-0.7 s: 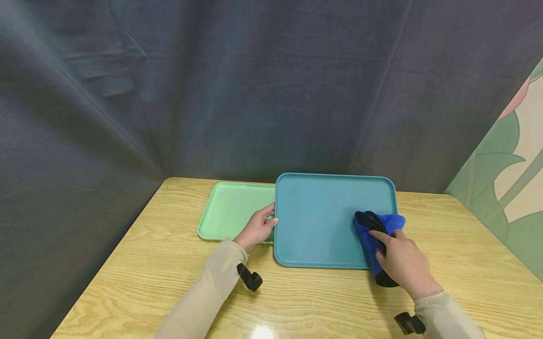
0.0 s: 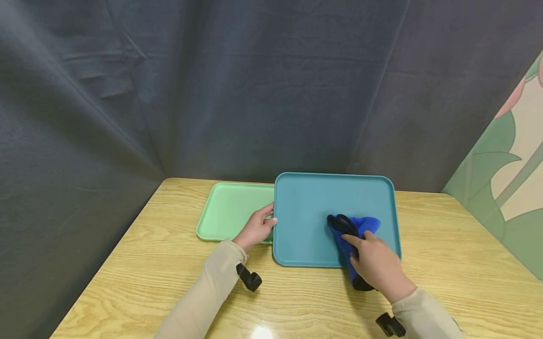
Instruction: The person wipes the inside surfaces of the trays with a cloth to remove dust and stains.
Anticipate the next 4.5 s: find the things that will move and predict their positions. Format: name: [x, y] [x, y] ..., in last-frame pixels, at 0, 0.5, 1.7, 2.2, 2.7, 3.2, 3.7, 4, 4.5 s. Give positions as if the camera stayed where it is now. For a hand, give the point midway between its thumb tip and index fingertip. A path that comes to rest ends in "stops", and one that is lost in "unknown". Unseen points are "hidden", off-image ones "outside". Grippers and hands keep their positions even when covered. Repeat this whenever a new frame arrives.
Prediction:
blue and black cloth: [352, 237] [306, 238] [359, 242] [379, 245] [361, 247] [323, 242] [295, 243] [299, 244] [332, 244]
right hand: [352, 246] [308, 251] [364, 248] [384, 252] [365, 254] [324, 253] [298, 258] [303, 258] [336, 258]

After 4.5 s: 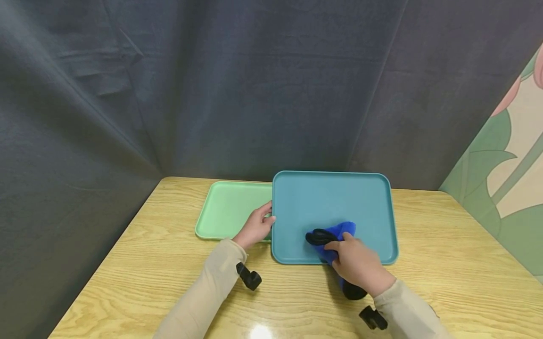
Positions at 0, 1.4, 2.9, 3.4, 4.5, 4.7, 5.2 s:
blue and black cloth: [332, 242] [351, 247] [309, 246] [344, 246] [359, 246] [342, 246] [305, 245]
right hand: [336, 256] [355, 260] [316, 260] [348, 259] [363, 258] [345, 260] [308, 262]

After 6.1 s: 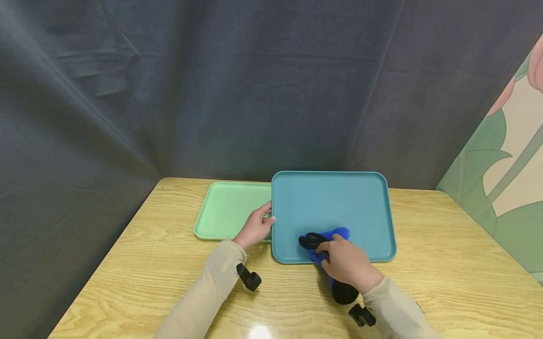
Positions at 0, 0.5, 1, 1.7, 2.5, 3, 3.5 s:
teal blue tray: [332, 217] [332, 217] [330, 217] [341, 207] [354, 209] [356, 211] [357, 214]
blue and black cloth: [323, 245] [368, 249] [375, 248] [379, 233] [383, 230] [384, 231] hidden
left hand: [283, 206] [283, 206] [282, 206] [298, 196] [318, 198] [320, 201] unknown
right hand: [327, 258] [372, 255] [380, 251] [384, 231] [387, 227] [388, 228] unknown

